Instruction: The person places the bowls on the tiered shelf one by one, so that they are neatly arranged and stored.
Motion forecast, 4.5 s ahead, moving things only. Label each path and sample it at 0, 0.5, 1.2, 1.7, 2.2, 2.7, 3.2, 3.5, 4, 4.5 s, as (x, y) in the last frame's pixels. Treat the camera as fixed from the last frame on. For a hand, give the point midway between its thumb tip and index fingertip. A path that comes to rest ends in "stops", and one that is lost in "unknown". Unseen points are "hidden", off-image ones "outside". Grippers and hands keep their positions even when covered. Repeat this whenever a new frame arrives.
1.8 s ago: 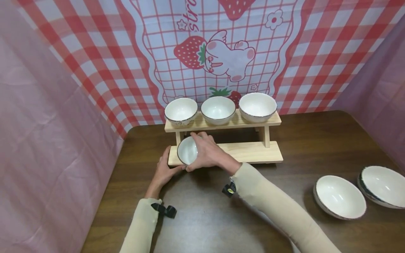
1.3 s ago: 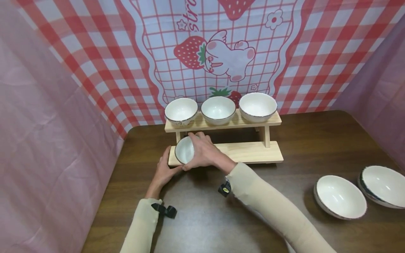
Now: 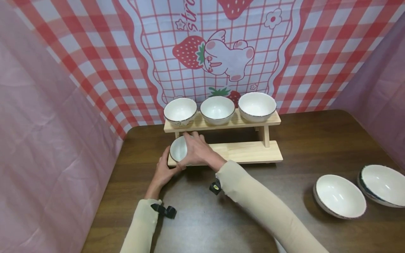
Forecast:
right hand: (184, 149) (182, 148) (181, 147) (184, 147) (191, 148) (204, 150) (220, 154) (232, 157) (253, 156) (279, 156)

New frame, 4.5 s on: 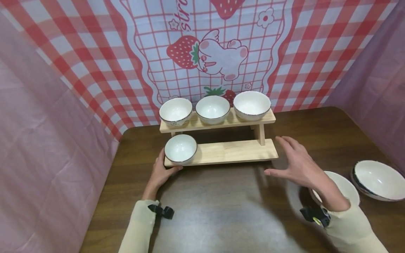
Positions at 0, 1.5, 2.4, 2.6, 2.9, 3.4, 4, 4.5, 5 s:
white bowl with brown rim: (335, 192) (335, 192) (335, 192) (335, 192) (333, 191) (332, 191) (332, 190) (333, 190) (327, 187)
right hand: (274, 154) (316, 174) (324, 185) (326, 185) (329, 185) (331, 182) unknown

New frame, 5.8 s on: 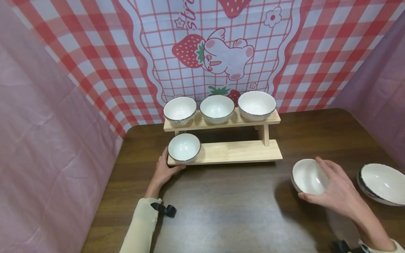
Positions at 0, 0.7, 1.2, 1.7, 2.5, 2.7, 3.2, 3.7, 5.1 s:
white bowl with brown rim: (313, 179) (302, 172) (294, 167) (286, 164) (273, 158) (270, 158) (259, 155) (248, 151) (229, 148)
right hand: (310, 175) (300, 168) (292, 164) (284, 160) (272, 156) (269, 156) (258, 153) (248, 149) (230, 145)

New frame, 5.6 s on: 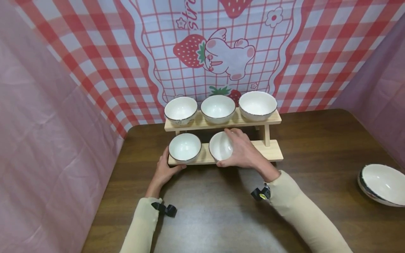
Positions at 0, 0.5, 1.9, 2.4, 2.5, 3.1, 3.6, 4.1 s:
right hand: (225, 145) (223, 145) (220, 145) (222, 143) (223, 142) (232, 143) (248, 146) (261, 149)

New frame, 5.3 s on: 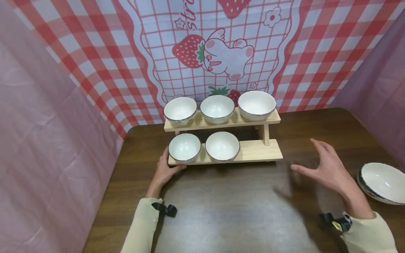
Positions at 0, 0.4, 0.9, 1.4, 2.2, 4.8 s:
right hand: (304, 151) (322, 151) (345, 154) (362, 157) (379, 169) unknown

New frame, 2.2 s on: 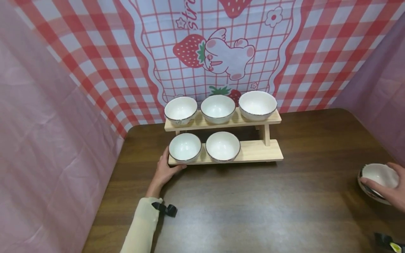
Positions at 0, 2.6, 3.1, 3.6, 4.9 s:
white bowl with dark patterned outside: (384, 184) hidden hidden (369, 176) (341, 162)

